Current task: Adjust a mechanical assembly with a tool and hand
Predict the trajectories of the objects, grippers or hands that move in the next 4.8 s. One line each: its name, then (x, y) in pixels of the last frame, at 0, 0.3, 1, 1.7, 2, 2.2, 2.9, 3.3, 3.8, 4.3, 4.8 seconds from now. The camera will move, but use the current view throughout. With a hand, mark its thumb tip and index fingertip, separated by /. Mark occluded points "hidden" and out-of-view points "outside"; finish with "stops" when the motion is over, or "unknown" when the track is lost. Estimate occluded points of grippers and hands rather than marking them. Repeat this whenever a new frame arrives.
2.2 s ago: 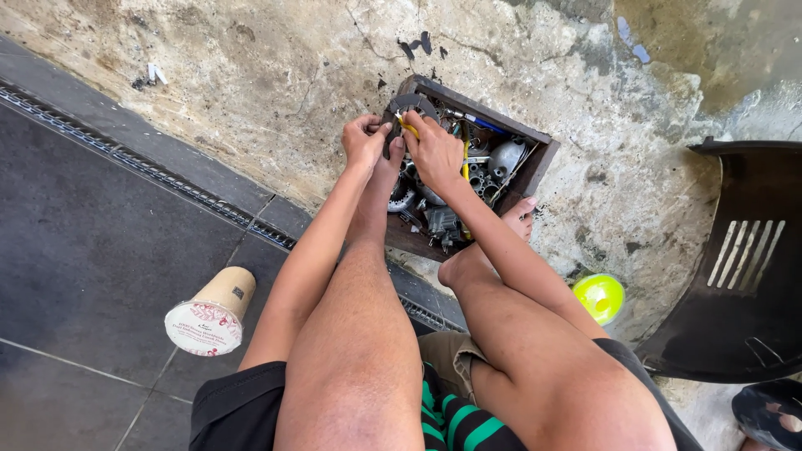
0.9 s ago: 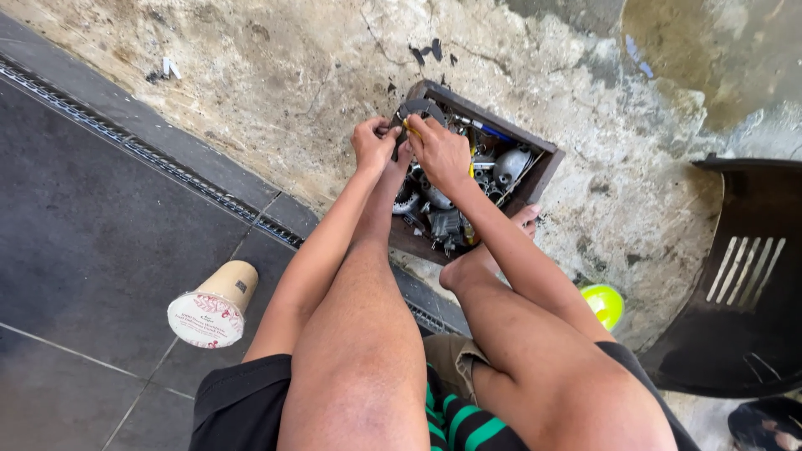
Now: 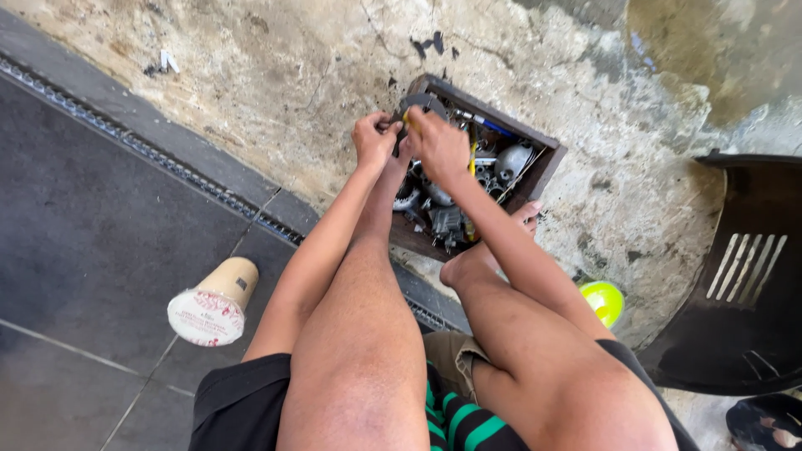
yellow utility knife: (409, 120) (414, 121) (425, 107) (428, 123) (430, 108) (428, 102) (429, 108) (419, 142) (421, 138) (426, 134) (421, 146)
left hand: (400, 122)/(395, 118) (404, 124)/(396, 119) (400, 123)/(394, 120) (399, 126)/(393, 121) (401, 126)/(395, 125) (400, 125)/(396, 124) (401, 126)/(395, 127) (401, 129)/(395, 124) (400, 129)/(394, 124) (399, 140)/(393, 131) (400, 138)/(394, 129)
right hand: (407, 124)/(412, 120) (408, 130)/(412, 123) (419, 111)/(423, 108) (420, 123)/(424, 119) (418, 113)/(425, 108) (418, 109)/(422, 102) (417, 111)/(422, 107) (415, 145)/(411, 131) (414, 140)/(413, 129) (419, 134)/(417, 125) (413, 148)/(411, 141)

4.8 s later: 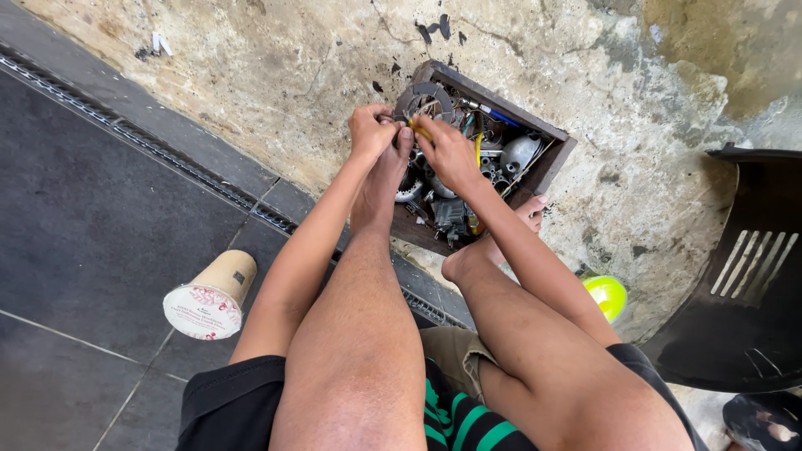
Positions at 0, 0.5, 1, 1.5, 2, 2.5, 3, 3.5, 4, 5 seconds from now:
dark ring-shaped clutch plate: (425, 109) (425, 112) (419, 109) (422, 113) (465, 92) (451, 105) (461, 116) (460, 102) (462, 99) (481, 104)
yellow utility knife: (424, 132) (422, 132) (426, 111) (444, 114) (557, 140) (548, 165) (545, 167) (574, 110) (478, 116) (487, 118)
left hand: (402, 123)/(395, 114) (401, 124)/(396, 114) (402, 125)/(396, 115) (403, 124)/(393, 114) (445, 99)/(433, 90) (432, 117)/(422, 110) (450, 122)/(435, 116) (445, 99)/(436, 89) (444, 104)/(432, 90) (453, 101)/(451, 98)
right hand: (415, 134)/(413, 126) (415, 133)/(413, 127) (416, 122)/(415, 115) (437, 120)/(436, 105) (557, 147)/(559, 134) (549, 168)/(549, 154) (540, 175)/(543, 157) (577, 126)/(564, 100) (468, 120)/(475, 96) (479, 125)/(479, 111)

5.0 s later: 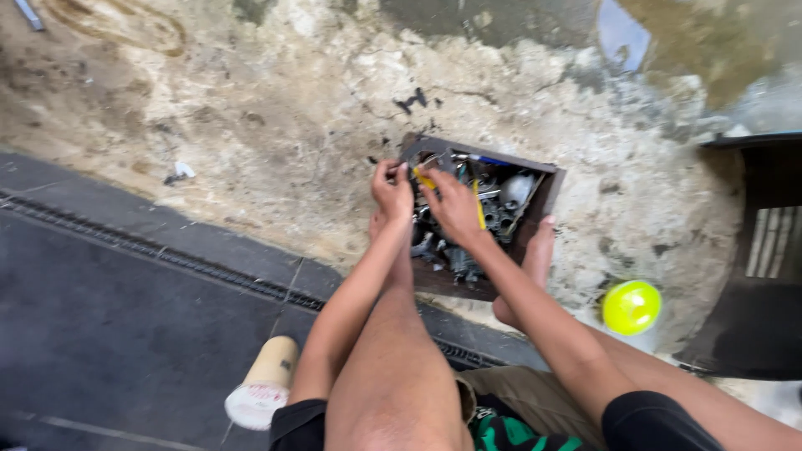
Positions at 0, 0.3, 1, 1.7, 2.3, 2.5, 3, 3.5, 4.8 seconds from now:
dark ring-shaped clutch plate: (426, 160) (422, 162) (420, 158) (415, 118) (422, 149) (419, 150) (417, 136) (420, 109) (423, 116)
yellow utility knife: (426, 180) (424, 181) (423, 175) (423, 140) (428, 170) (424, 167) (421, 155) (428, 131) (420, 129)
left hand: (401, 164)/(398, 162) (401, 166)/(397, 164) (398, 168)/(395, 167) (394, 129)/(388, 130) (399, 162)/(395, 159) (398, 159)/(393, 157) (394, 145)/(387, 141) (398, 123)/(390, 120) (401, 131)/(400, 130)
right hand: (420, 188)/(417, 176) (420, 190)/(418, 175) (420, 184)/(417, 172) (419, 151)/(415, 139) (425, 178)/(422, 167) (420, 175)/(417, 165) (416, 160)/(414, 151) (422, 144)/(420, 130) (417, 130)/(414, 122)

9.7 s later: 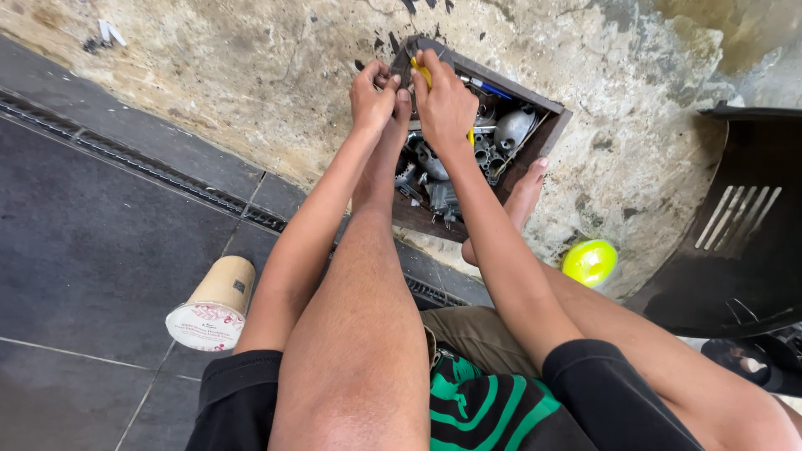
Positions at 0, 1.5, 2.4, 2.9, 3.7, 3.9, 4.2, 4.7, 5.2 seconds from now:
yellow utility knife: (422, 74) (422, 90) (430, 79) (430, 78) (431, 78) (412, 88) (412, 77) (416, 84) (409, 77)
right hand: (416, 73)/(421, 75) (412, 84)/(420, 88) (421, 73)/(427, 77) (418, 75)/(430, 76) (423, 74)/(430, 78) (405, 84)/(416, 88) (405, 75)/(419, 78) (411, 80)/(418, 81) (405, 72)/(416, 75)

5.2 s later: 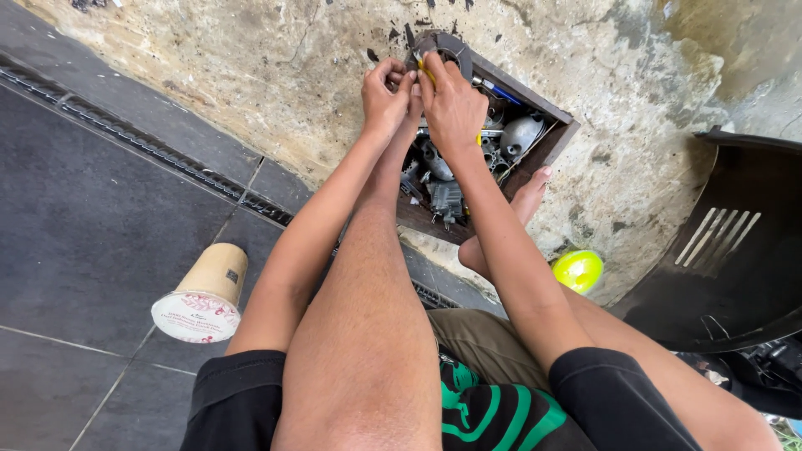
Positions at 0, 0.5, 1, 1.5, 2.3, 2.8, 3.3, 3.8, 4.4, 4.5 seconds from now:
yellow utility knife: (426, 71) (431, 77) (429, 87) (431, 90) (426, 73) (424, 75) (435, 60) (443, 64) (418, 82) (423, 73)

